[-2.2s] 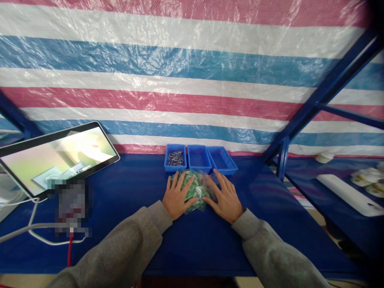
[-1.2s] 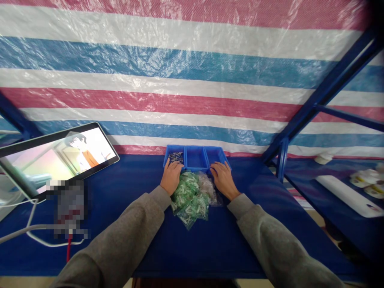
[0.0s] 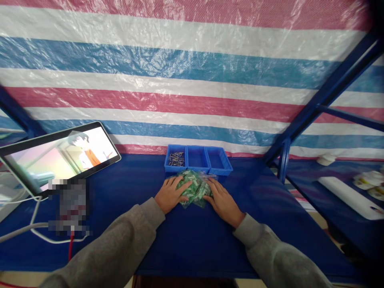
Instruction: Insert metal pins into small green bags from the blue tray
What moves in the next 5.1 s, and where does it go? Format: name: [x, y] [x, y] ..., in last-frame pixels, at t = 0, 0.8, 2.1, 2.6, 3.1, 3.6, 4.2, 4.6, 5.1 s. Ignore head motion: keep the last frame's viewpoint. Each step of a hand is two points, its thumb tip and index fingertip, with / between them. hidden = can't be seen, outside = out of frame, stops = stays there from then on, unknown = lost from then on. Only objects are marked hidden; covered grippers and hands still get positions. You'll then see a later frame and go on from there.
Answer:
blue plastic tray: [176, 158] [176, 158] [176, 158] [176, 158] [176, 158] [177, 157] [198, 159] [204, 167] [204, 165]
pile of small green bags: [194, 189] [194, 189] [194, 188] [195, 188] [194, 189] [192, 198] stops
bunch of metal pins: [176, 159] [176, 159] [176, 159] [176, 159] [176, 159] [177, 158] [198, 164] [204, 174] [199, 182]
left hand: [189, 200]/[192, 182] [189, 196]/[193, 181] [191, 197]/[194, 180] [192, 198]/[193, 180] [192, 197]/[192, 179] [176, 167]/[178, 167] [194, 180]/[198, 178] [210, 187]/[189, 161] [208, 185]/[190, 161]
right hand: [205, 196]/[205, 181] [203, 197]/[205, 179] [201, 199]/[205, 178] [199, 202]/[203, 178] [202, 197]/[205, 177] [205, 194]/[205, 178] [212, 160]/[208, 152] [210, 171]/[219, 154] [208, 177]/[219, 156]

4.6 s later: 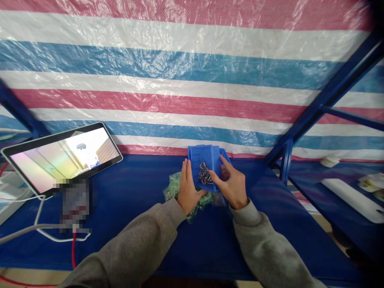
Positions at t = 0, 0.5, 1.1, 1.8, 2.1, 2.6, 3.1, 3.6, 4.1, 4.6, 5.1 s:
blue plastic tray: [205, 167] [205, 166] [206, 164] [217, 159] [218, 159] [205, 161] [174, 156] [177, 157] stops
bunch of metal pins: [205, 174] [200, 182] [200, 182] [202, 188] stops
left hand: [211, 188]/[190, 161] [209, 185]/[191, 162] [212, 187]/[193, 162] [212, 193]/[197, 161] [208, 193]/[195, 160] [199, 180]/[204, 181] [172, 164]/[173, 163] [174, 169]/[177, 169] [175, 170]/[180, 168] [188, 202]/[186, 174] [181, 177]/[181, 167]
right hand: [211, 171]/[220, 155] [208, 177]/[220, 156] [209, 177]/[219, 157] [218, 171]/[233, 155] [221, 167]/[235, 155] [220, 164]/[217, 160] [221, 172]/[222, 164] [216, 171]/[216, 169] [215, 172]/[216, 166] [206, 222]/[207, 188] [215, 186]/[220, 170]

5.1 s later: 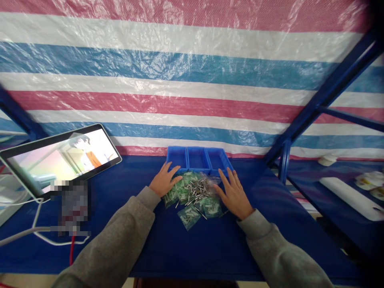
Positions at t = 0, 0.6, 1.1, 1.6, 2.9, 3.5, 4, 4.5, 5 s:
left hand: [181, 178]/[181, 167] [191, 234]/[196, 193] [194, 220]/[195, 186] [195, 209]/[194, 181] [191, 205]/[195, 188] [195, 203]/[190, 177] [193, 200]/[190, 178] [191, 199]/[188, 176] [182, 230]/[190, 186]
right hand: [215, 187]/[219, 171] [206, 226]/[207, 191] [200, 211]/[201, 184] [200, 203]/[201, 182] [200, 208]/[203, 182] unknown

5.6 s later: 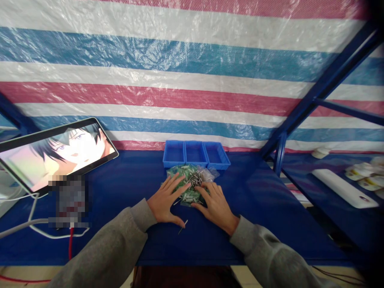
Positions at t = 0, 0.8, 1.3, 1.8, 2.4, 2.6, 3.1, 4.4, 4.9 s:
left hand: [185, 227]/[190, 184] [190, 210]/[195, 183] [190, 207]/[194, 182] [188, 198]/[193, 180] [188, 198]/[191, 177] [189, 201]/[191, 177] [189, 204]/[191, 177] [184, 163]/[187, 163] [187, 166]/[187, 166]
right hand: [194, 203]/[196, 188] [196, 197]/[199, 175] stops

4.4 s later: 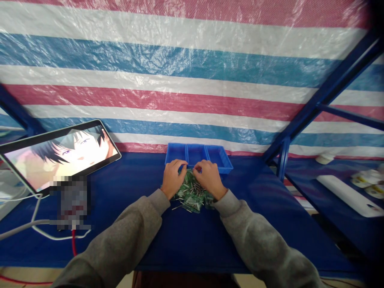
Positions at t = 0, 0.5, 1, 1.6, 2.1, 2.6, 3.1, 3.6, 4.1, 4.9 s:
right hand: [195, 168]/[195, 172] [200, 165]/[198, 165] [197, 169]/[195, 169] [197, 170]/[194, 171] [197, 163]/[194, 161] [195, 168]/[193, 169] [195, 165]/[193, 165] [196, 166]/[192, 167] [198, 165]/[194, 166] [194, 169]/[191, 170]

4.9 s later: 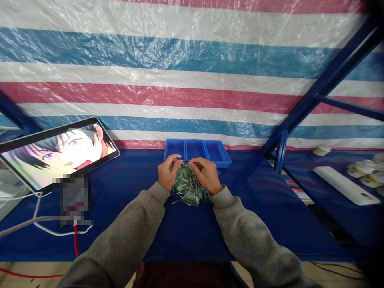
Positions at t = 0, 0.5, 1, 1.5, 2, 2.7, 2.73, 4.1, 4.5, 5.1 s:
left hand: [182, 162]/[181, 158] [184, 164]/[185, 163] [186, 166]/[186, 164] [185, 165]/[186, 164] [185, 166]/[185, 165] [183, 165]/[185, 160] [183, 165]/[185, 160] [186, 166]/[189, 161] [186, 165]/[186, 163] [186, 166]/[184, 163]

